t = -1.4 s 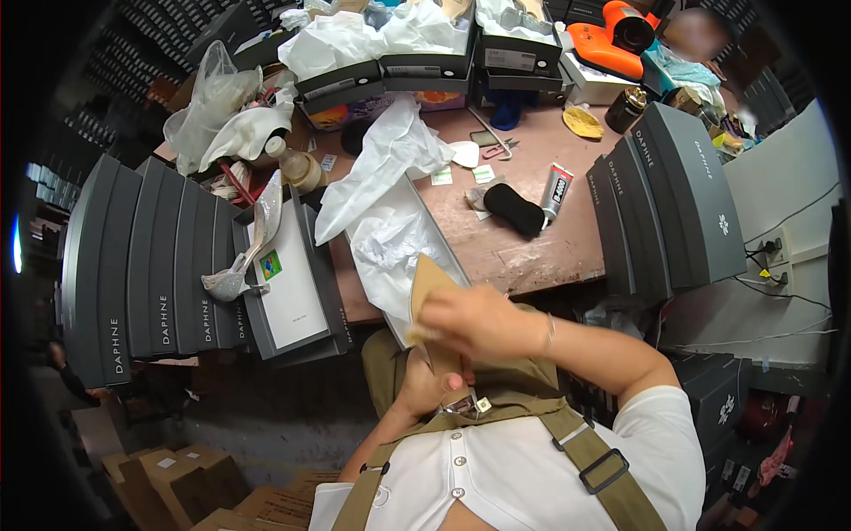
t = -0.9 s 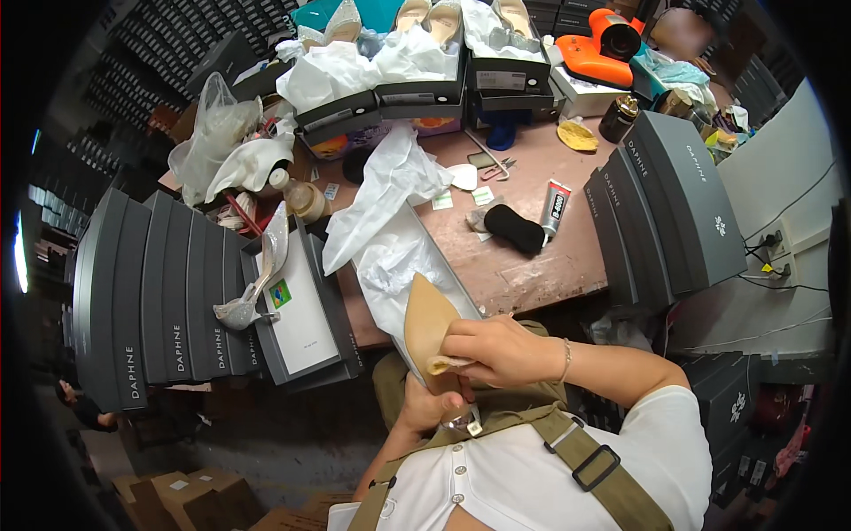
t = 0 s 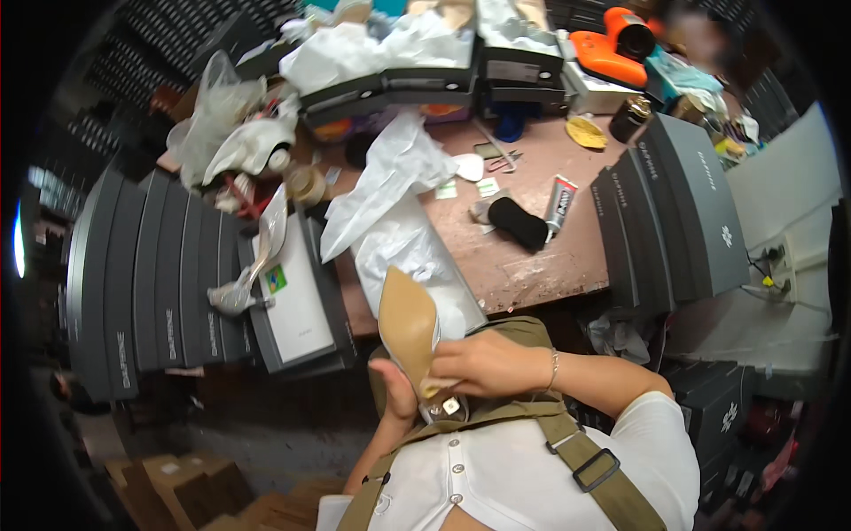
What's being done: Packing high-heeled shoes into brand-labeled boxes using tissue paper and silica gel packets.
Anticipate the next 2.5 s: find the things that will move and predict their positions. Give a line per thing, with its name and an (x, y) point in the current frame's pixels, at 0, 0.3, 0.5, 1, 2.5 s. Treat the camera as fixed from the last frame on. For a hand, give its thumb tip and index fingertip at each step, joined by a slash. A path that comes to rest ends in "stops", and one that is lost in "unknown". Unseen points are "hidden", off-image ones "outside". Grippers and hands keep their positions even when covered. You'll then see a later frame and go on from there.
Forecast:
silver high-heeled shoe with tan sole: (412, 340) (426, 333) (417, 334) (390, 308) (340, 290)
small beige wiping cloth: (436, 386) (422, 365) (459, 359) (444, 130) (444, 130)
black oval shoe brush: (517, 223) (517, 223) (517, 223) (517, 223) (434, 309)
left hand: (369, 363)/(428, 326) (373, 347)/(446, 330) (371, 343)/(446, 338) (367, 319)/(418, 308) (361, 285)/(378, 273)
right hand: (452, 379)/(445, 363) (451, 359)/(433, 348) (471, 353)/(454, 341) (461, 293)/(453, 279) (475, 304)/(451, 285)

